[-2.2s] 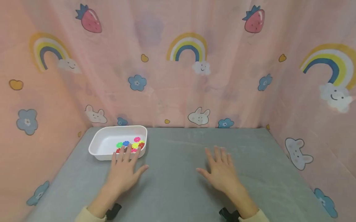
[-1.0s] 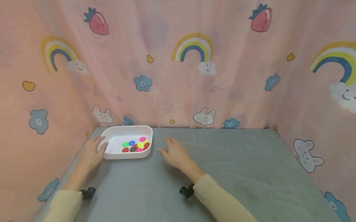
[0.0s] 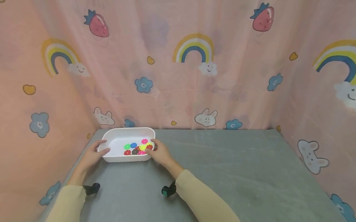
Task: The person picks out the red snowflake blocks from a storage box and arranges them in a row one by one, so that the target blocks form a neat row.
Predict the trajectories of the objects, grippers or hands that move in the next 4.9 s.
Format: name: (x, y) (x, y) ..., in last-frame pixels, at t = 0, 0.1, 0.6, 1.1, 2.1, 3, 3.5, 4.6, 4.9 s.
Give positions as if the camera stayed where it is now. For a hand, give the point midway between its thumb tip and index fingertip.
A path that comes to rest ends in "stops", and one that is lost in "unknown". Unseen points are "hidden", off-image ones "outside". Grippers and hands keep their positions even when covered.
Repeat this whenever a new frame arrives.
white plastic storage box: (127, 144) (127, 144) (133, 143) (144, 148) (164, 161) (158, 164) stops
left hand: (115, 144) (115, 144) (119, 143) (129, 149) (146, 161) (142, 164) stops
right hand: (154, 144) (155, 145) (161, 144) (173, 149) (192, 164) (187, 168) (192, 158) (162, 164) (159, 169)

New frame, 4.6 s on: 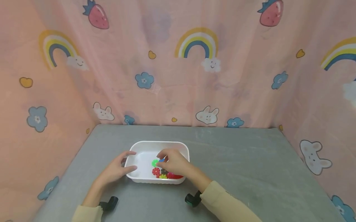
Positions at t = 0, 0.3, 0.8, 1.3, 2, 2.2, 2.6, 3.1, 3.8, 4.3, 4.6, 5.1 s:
red snowflake block: (156, 171) (156, 171) (154, 171) (154, 172) (154, 172) (154, 171) (155, 169) (162, 165) (184, 153) (196, 143) (196, 145) (193, 147)
right hand: (162, 161) (159, 166) (159, 171) (159, 172) (159, 172) (159, 171) (160, 170) (167, 165) (188, 152) (201, 142) (200, 143) (199, 146)

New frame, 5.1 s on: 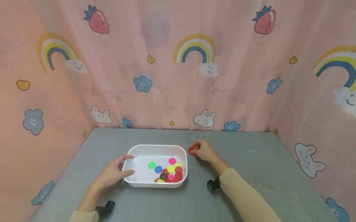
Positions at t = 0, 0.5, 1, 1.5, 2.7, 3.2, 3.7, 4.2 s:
right hand: (197, 149) (201, 144) (196, 144) (184, 152) (165, 165) (165, 166) (165, 170) (163, 170)

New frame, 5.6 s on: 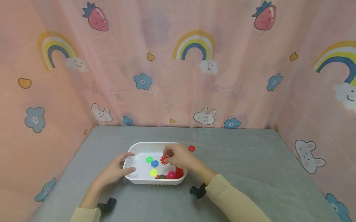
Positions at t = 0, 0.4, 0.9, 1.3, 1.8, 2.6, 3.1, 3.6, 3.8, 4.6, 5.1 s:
red snowflake block: (164, 160) (175, 151) (194, 144) (199, 145) (199, 149) stops
right hand: (169, 159) (180, 151) (200, 143) (205, 144) (204, 147) (203, 139) (194, 139) (180, 151) (176, 156) (166, 172) (163, 177)

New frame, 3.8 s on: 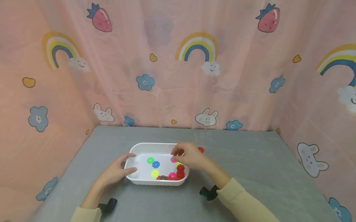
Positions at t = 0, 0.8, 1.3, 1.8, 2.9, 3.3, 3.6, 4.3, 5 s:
red snowflake block: (159, 178) (159, 178) (159, 178) (159, 178) (158, 176) (158, 175) (158, 175) (157, 175) (154, 168)
right hand: (177, 158) (167, 173) (165, 178) (163, 175) (162, 172) (163, 176) (163, 176) (162, 175) (161, 167)

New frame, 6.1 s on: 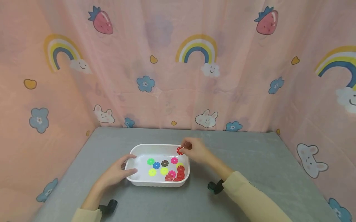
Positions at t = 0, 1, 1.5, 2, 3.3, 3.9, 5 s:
red snowflake block: (180, 150) (207, 148) stops
red snowflake block: (169, 178) (169, 178) (169, 178) (169, 178) (169, 178) (169, 178) (161, 178)
right hand: (185, 149) (212, 146) (213, 148) (214, 143) (176, 163) (169, 173) (165, 176)

